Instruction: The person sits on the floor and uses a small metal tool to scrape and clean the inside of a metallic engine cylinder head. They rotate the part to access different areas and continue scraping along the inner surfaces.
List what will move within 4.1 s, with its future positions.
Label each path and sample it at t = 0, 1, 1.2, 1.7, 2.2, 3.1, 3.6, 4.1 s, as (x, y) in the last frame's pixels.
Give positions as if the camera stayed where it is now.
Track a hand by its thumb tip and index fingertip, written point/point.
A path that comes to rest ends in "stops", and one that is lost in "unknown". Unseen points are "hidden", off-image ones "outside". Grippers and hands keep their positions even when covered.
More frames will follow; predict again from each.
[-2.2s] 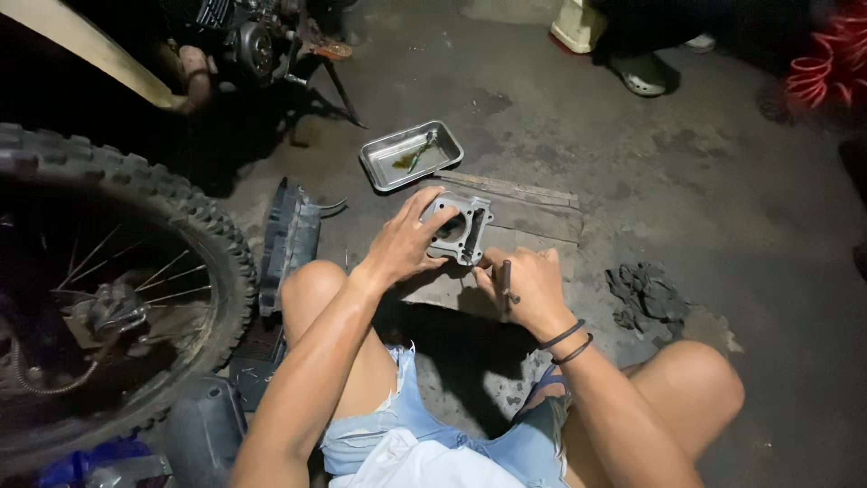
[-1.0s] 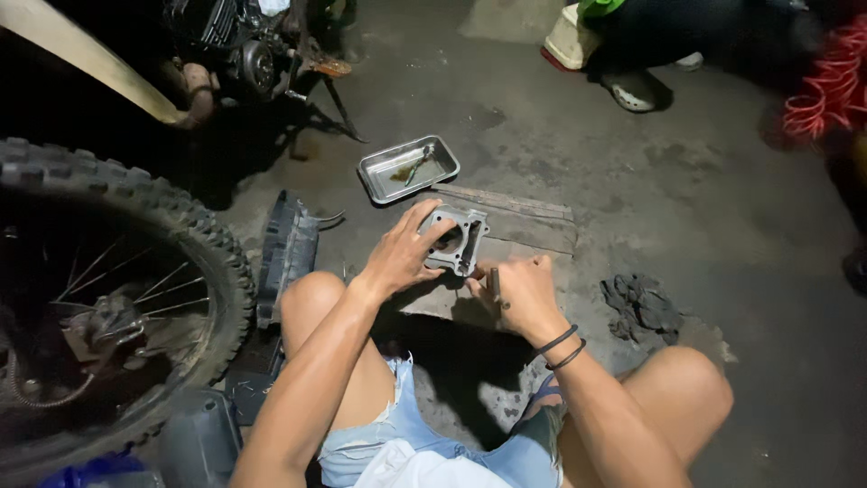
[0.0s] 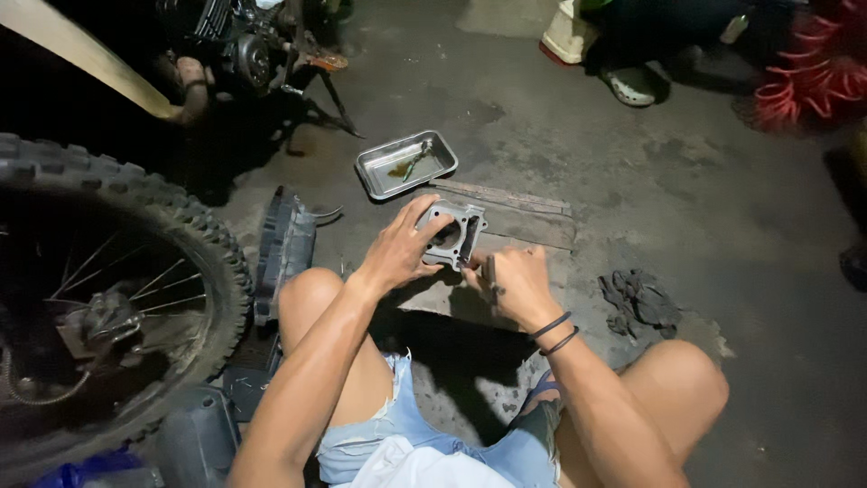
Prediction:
silver engine cylinder block: (450, 235) (450, 232) (449, 233) (450, 235) (449, 232) (444, 228) (435, 223) (435, 222)
thin metal T-handle tool: (484, 275) (475, 269) (479, 270) (482, 268) (482, 270) (589, 247) (580, 260) (565, 281)
left hand: (437, 269)/(450, 219) (435, 268)/(451, 219) (436, 268)/(452, 218) (435, 270)/(451, 219) (436, 268)/(451, 218) (436, 266)/(446, 211) (437, 260)/(432, 202) (438, 261)/(431, 203)
right hand: (469, 269)/(480, 275) (460, 266)/(473, 272) (463, 266)/(473, 270) (464, 264)/(473, 268) (461, 264)/(471, 267) (571, 232)/(570, 234) (570, 257)/(580, 256) (567, 280)/(569, 278)

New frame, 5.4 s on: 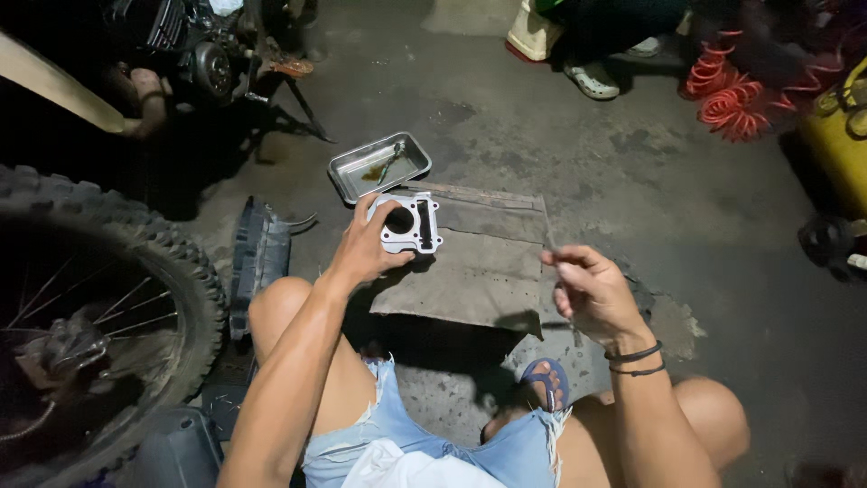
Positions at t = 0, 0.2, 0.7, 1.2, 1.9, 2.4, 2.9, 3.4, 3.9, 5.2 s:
silver engine cylinder block: (404, 224) (405, 223) (405, 224) (405, 224) (405, 223) (404, 223) (404, 224) (405, 226) (402, 224) (397, 251)
thin metal T-handle tool: (558, 268) (548, 261) (560, 258) (559, 264) (564, 253) (560, 263) (559, 259) (558, 262) (573, 268) (519, 280)
left hand: (411, 263)/(399, 207) (411, 263)/(398, 206) (412, 262)/(399, 206) (411, 262)/(400, 206) (412, 261)/(399, 205) (411, 262)/(398, 205) (411, 263)/(399, 206) (411, 263)/(399, 206) (410, 264)/(397, 206) (398, 283)/(386, 220)
right hand: (562, 267)/(560, 252) (541, 257)/(542, 235) (556, 263)/(551, 258) (561, 264)/(556, 267) (561, 259)/(565, 259) (563, 270)/(562, 278) (567, 264)/(568, 271) (562, 263)/(561, 274) (571, 270)/(570, 265) (486, 246)/(477, 250)

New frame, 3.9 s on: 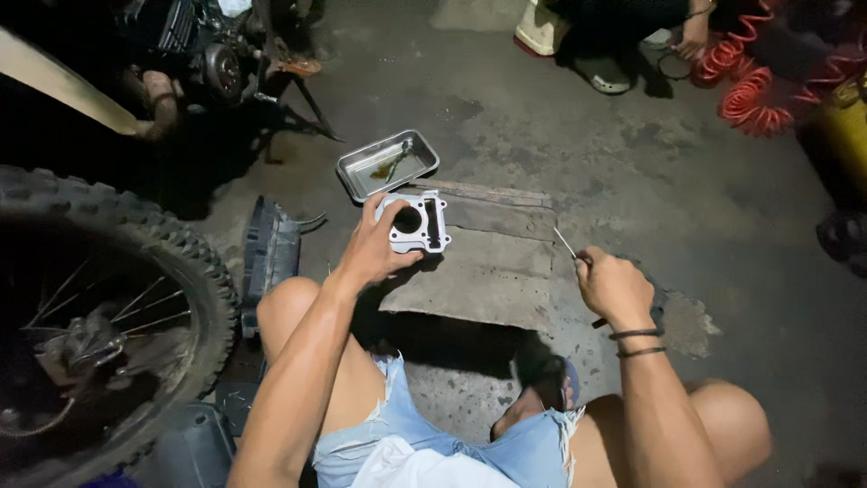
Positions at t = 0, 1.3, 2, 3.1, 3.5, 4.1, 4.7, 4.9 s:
silver engine cylinder block: (412, 222) (407, 249) stops
thin metal T-handle tool: (585, 267) (530, 279) (490, 297) (450, 279) (451, 286) (447, 282) (451, 264) (451, 263)
left hand: (420, 262)/(407, 205) (408, 281)/(396, 219) stops
right hand: (583, 269)/(582, 264) (497, 245)/(487, 249) (463, 280)/(467, 286) (437, 274)/(446, 278) (434, 277)/(445, 283) (426, 271)/(441, 280) (419, 252)/(437, 277) (421, 254)/(443, 279)

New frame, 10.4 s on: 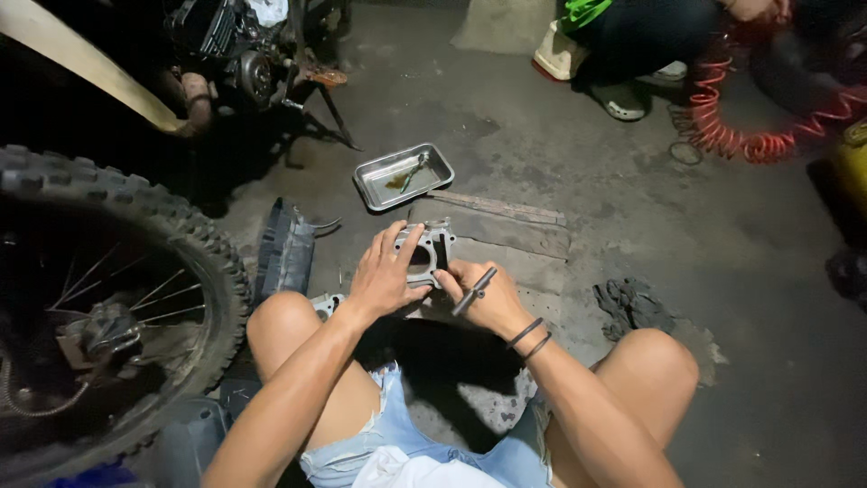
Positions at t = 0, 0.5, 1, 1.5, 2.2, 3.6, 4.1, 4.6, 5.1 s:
thin metal T-handle tool: (466, 287) (469, 290) (471, 278) (465, 283) (475, 277) (522, 269) (531, 267) (484, 295) (456, 277)
right hand: (440, 270)/(458, 292) (443, 274)/(461, 296) (444, 264)/(458, 289) (440, 263)/(454, 286) (447, 265)/(463, 286) (500, 269)/(510, 283) (509, 265)/(511, 274) (463, 284)/(463, 287) (436, 265)/(453, 276)

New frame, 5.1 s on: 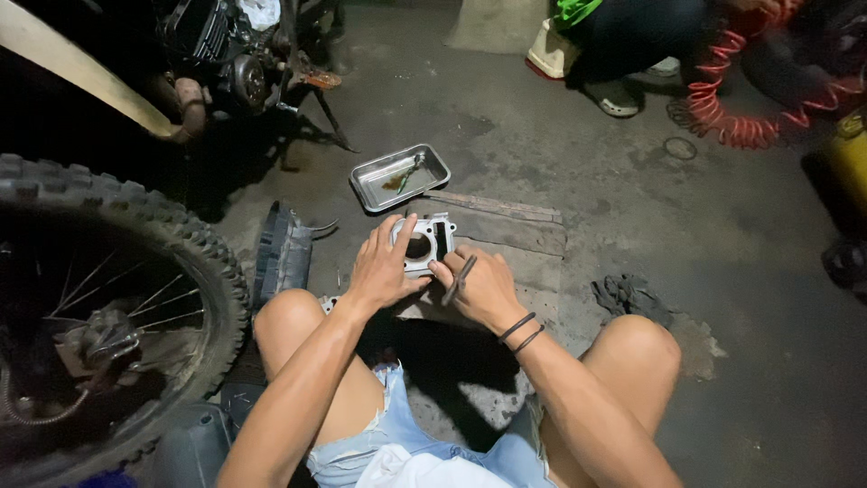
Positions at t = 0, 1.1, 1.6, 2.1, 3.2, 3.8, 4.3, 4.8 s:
silver engine cylinder block: (423, 245) (423, 247) (423, 248) (423, 247) (421, 251) (437, 250) (448, 251) (449, 253)
thin metal T-handle tool: (454, 275) (451, 253) (442, 262) (443, 264) (449, 280) (523, 271) (517, 278) (514, 284)
left hand: (424, 284)/(413, 216) (421, 285)/(414, 218) (419, 283)/(415, 218) (417, 285)/(415, 218) (410, 290)/(411, 219) (435, 289)/(434, 222) (443, 289)/(458, 225) (442, 289)/(465, 233)
right hand: (433, 264)/(450, 275) (438, 242)/(453, 263) (435, 248)/(446, 270) (431, 253)/(446, 272) (429, 265)/(448, 284) (511, 260)/(511, 259) (504, 261)/(509, 275) (496, 271)/(505, 287)

